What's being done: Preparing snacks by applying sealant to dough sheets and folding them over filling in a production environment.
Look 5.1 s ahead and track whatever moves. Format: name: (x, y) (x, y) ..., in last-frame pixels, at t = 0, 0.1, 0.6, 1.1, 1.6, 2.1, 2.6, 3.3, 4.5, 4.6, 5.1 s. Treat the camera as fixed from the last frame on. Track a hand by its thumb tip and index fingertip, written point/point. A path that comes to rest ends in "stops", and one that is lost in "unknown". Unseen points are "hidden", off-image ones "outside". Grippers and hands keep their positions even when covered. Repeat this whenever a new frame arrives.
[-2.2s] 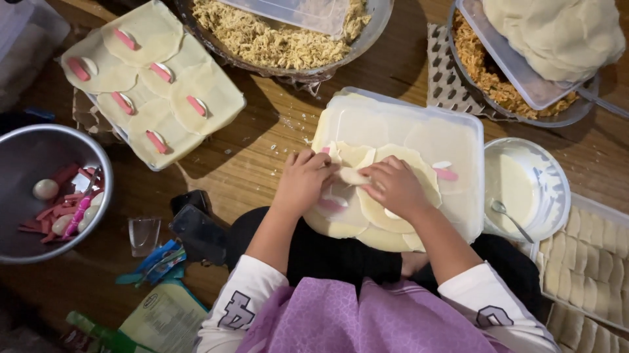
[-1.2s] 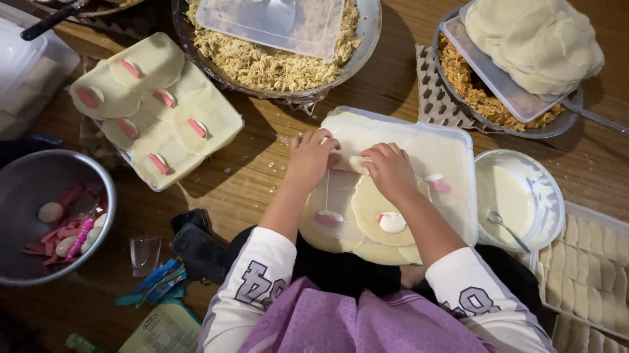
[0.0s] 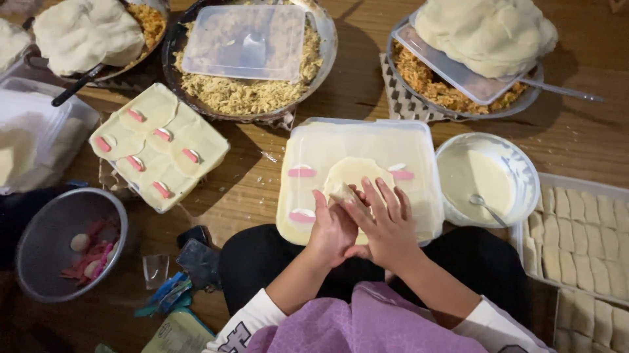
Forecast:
filled dough wrapper roll: (346, 198) (355, 199) (391, 200) (407, 198) (579, 240) (547, 256) hidden hidden hidden hidden hidden
filled dough wrapper roll: (358, 179) (358, 179) (358, 179) (358, 179) (358, 179) (358, 179) (360, 198) (359, 195) (357, 193) (363, 191) (362, 188)
left hand: (311, 191)/(358, 185) (323, 194)/(365, 188) (359, 185)/(394, 179) (392, 195)/(397, 183) (385, 224)/(393, 216) (340, 220)/(344, 217) (351, 234)/(346, 221) (351, 225)/(345, 219) (330, 213)/(333, 207) (340, 214)/(343, 207) (347, 220)/(347, 202)
right hand: (343, 258)/(349, 195) (354, 258)/(357, 196) (396, 238)/(403, 181) (408, 219)/(411, 191) (566, 240)/(580, 246) (541, 254)/(554, 257) (510, 216)/(519, 205) (367, 230)/(371, 221) (375, 213)/(365, 198) (394, 212)/(389, 197) (372, 208)/(369, 204)

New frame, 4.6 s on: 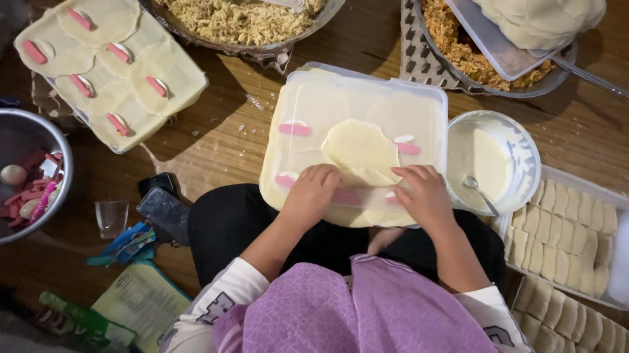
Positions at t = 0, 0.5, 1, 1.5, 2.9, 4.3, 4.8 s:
filled dough wrapper roll: (361, 159) (361, 156) (356, 154) (357, 151) (355, 140) (339, 137) (474, 196)
left hand: (335, 184)/(339, 177) (341, 191)/(344, 171) (346, 192)/(346, 171) (343, 158)/(340, 147) (331, 142)/(332, 136) (291, 110)/(349, 114) (331, 143)/(333, 121)
right hand: (393, 189)/(391, 171) (371, 182)/(370, 177) (361, 189)/(362, 172) (370, 162)/(370, 157) (368, 149)/(367, 140) (322, 161)/(344, 115) (483, 195)/(486, 189)

